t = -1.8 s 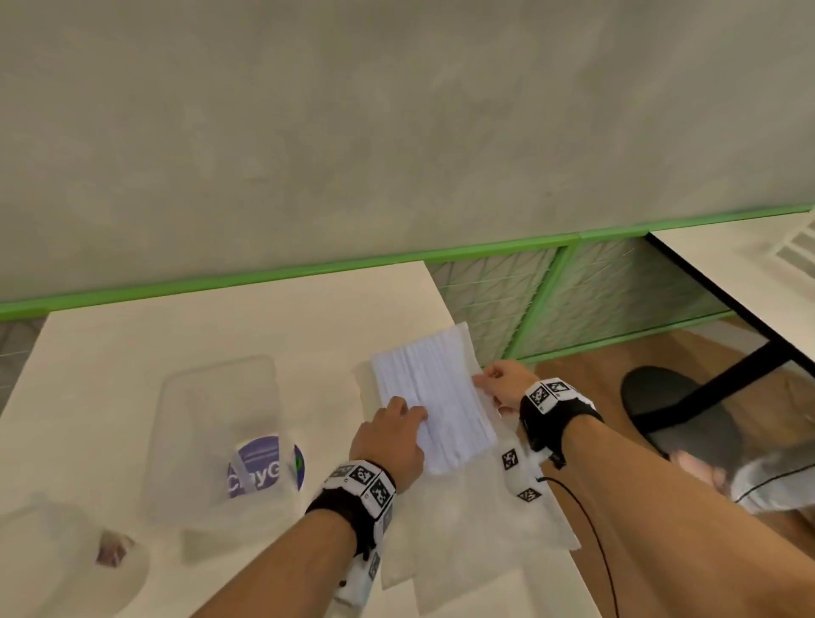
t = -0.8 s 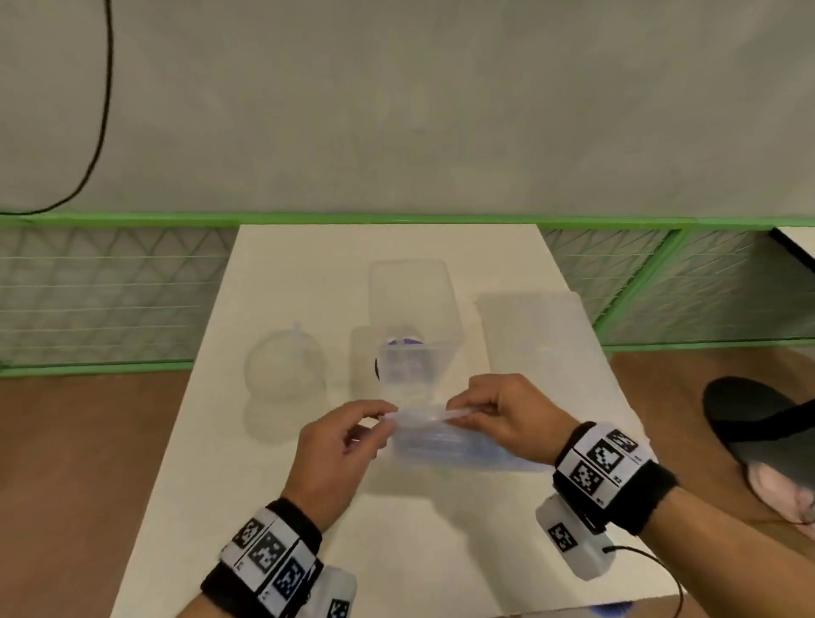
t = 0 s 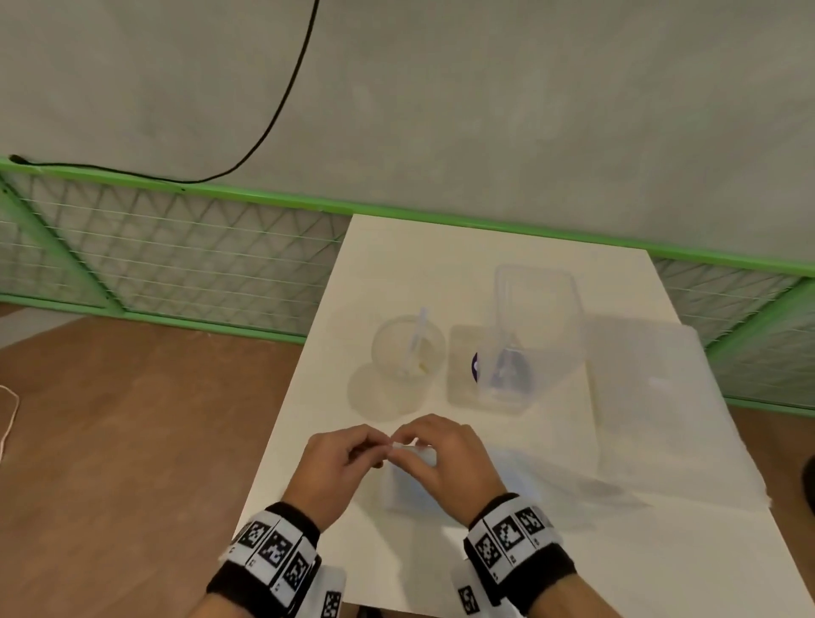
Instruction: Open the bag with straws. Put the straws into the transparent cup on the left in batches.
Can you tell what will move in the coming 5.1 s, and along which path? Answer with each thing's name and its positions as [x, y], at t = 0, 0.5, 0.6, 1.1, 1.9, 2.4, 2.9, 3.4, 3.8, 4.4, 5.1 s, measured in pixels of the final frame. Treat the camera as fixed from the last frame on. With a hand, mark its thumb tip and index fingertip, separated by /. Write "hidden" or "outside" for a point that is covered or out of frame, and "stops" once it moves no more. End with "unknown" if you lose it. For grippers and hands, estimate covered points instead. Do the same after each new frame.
clear plastic bag of straws: [490, 482] [480, 456] [488, 458] [496, 472] [484, 485] [472, 480] [476, 484] [500, 455] [495, 466] [507, 462] [501, 465]
left hand: [384, 451]/[394, 453] [353, 423]/[362, 425] [361, 424]/[370, 426] [418, 432]/[425, 431] [393, 479]/[417, 446] [395, 485]/[411, 419] [403, 490]/[421, 415] [406, 482]/[440, 397] [412, 495]/[431, 406] [414, 494]/[440, 405] [426, 500]/[446, 412]
right hand: [389, 449]/[391, 445] [604, 450]/[606, 448] [628, 455]/[631, 453] [576, 451]/[575, 464] [593, 493]/[557, 442] [543, 494]/[519, 421] [542, 500]/[520, 426] [596, 478]/[568, 405] [573, 486]/[545, 425] [579, 493]/[561, 421] [532, 507]/[532, 497]

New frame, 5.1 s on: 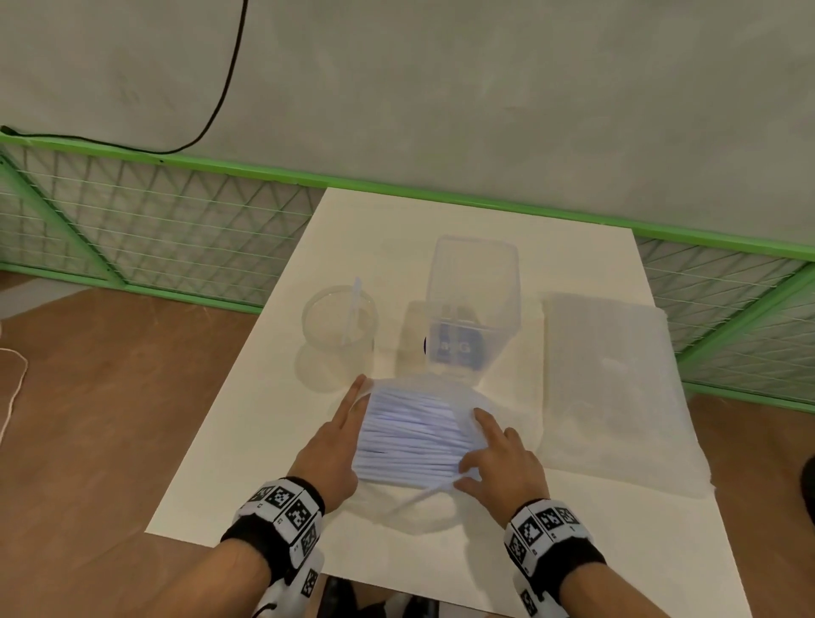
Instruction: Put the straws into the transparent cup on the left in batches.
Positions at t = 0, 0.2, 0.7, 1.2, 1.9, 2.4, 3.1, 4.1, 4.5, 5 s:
clear plastic bag of straws: [418, 437] [417, 435] [423, 436] [405, 437] [404, 434] [400, 443] [405, 440] [409, 439] [403, 435] [392, 430]
bunch of pale blue straws: hidden hidden hidden hidden hidden hidden hidden hidden [410, 473] [410, 441]
left hand: [346, 467]/[372, 383] [343, 467]/[365, 382] [348, 454]/[372, 374] [328, 470]/[345, 383] [321, 451]/[355, 385] [316, 466]/[349, 419] [316, 475]/[342, 396] [321, 472]/[344, 394] [316, 467]/[341, 391] [321, 460]/[341, 384]
right hand: [454, 481]/[459, 472] [450, 477]/[453, 447] [516, 467]/[488, 397] [502, 475]/[474, 409] [495, 467]/[480, 399] [482, 500]/[461, 453] [391, 526]/[376, 493] [389, 480]/[384, 467] [370, 471]/[378, 458] [364, 425]/[384, 438]

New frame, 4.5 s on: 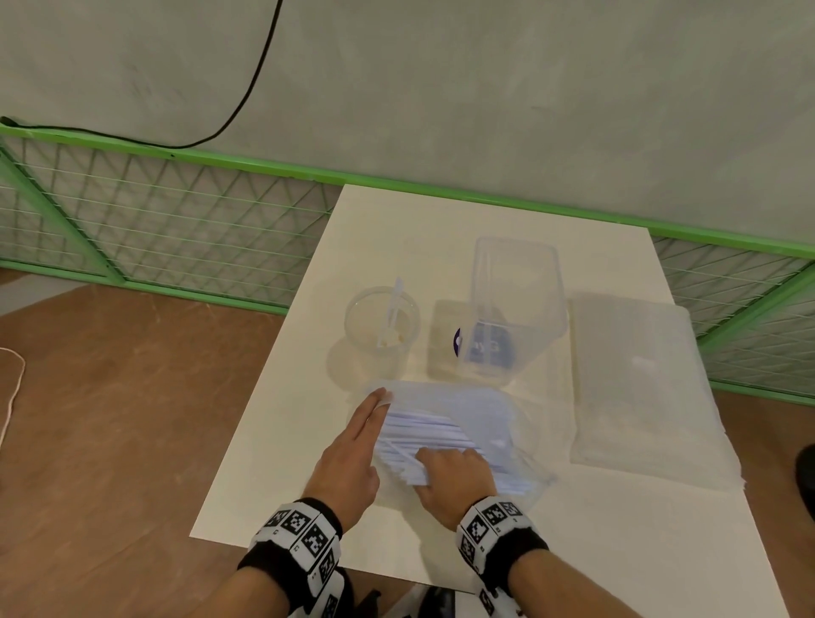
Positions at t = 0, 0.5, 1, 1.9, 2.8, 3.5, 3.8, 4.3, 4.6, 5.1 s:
bunch of pale blue straws: [448, 471] [459, 441] [460, 452] [391, 316] [391, 316] [391, 316] [391, 316] [391, 316] [391, 316] hidden
bunch of pale blue straws: hidden hidden hidden hidden hidden hidden [455, 474] [458, 466] [470, 436] [412, 269]
right hand: [415, 471]/[420, 458] [420, 427]/[440, 440] [450, 434]/[476, 453] [393, 235]/[452, 203] [442, 524]/[429, 490] [439, 473]/[428, 465] [426, 470]/[427, 451] [442, 441]/[458, 466] [452, 414]/[473, 443] [387, 253]/[410, 263]

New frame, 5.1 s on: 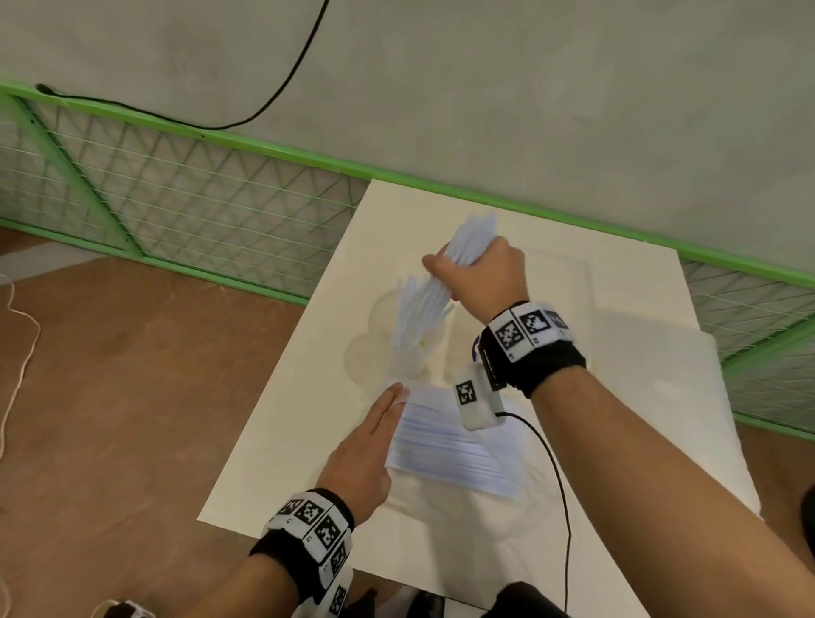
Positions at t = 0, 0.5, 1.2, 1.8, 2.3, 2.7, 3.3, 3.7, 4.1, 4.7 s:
clear plastic bag of straws: [458, 446] [448, 439] [458, 445] [457, 442] [457, 442] [455, 443] [455, 443] [446, 438] [442, 441] [444, 446]
bunch of pale blue straws: hidden hidden hidden hidden hidden hidden [454, 483] [468, 459] [475, 445] [419, 292]
right hand: [423, 255]/[444, 267] [453, 332]/[436, 317] [446, 527]/[431, 493] [442, 523]/[433, 499] [434, 492]/[431, 476] [439, 519]/[432, 499] [423, 478]/[428, 456] [444, 428]/[441, 450] [462, 431]/[477, 451] [401, 286]/[413, 271]

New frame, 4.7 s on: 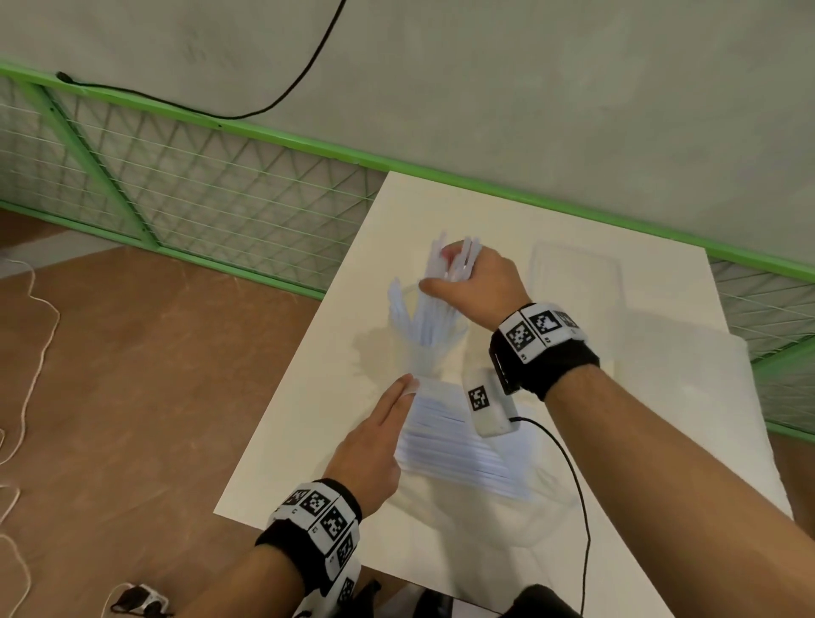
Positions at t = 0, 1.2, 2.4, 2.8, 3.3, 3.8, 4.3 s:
clear plastic bag of straws: [465, 446] [456, 442] [456, 441] [460, 442] [483, 443] [482, 433] [478, 432]
left hand: [387, 457]/[414, 379] [376, 458]/[410, 378] [374, 457]/[408, 379] [389, 451]/[417, 378] [407, 467]/[443, 392] [403, 457]/[436, 385] [401, 461]/[430, 387]
right hand: [425, 280]/[437, 264] [398, 291]/[397, 255] [429, 264]/[433, 267] [436, 283]/[423, 272] [464, 513]/[449, 478] [464, 502]/[456, 474] [459, 497]/[452, 476]

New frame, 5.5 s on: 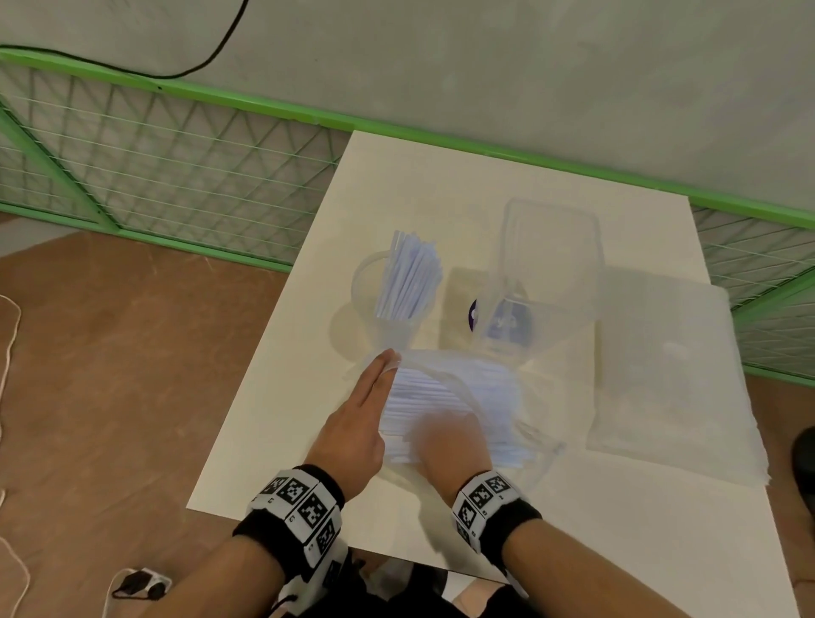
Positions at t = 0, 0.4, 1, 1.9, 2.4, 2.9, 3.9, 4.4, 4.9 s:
bunch of pale blue straws: hidden [464, 442] [491, 441] [402, 284] hidden hidden hidden hidden hidden
left hand: [370, 434]/[397, 357] [366, 434]/[393, 358] [368, 431]/[397, 356] [364, 436]/[393, 359] [357, 443]/[391, 364] stops
right hand: [436, 473]/[432, 457] [433, 440]/[442, 433] [468, 432]/[475, 448] [380, 233]/[429, 178] [417, 437]/[393, 422] [436, 469]/[420, 441] [436, 457]/[421, 431] [431, 435]/[418, 417] [430, 436]/[414, 416]

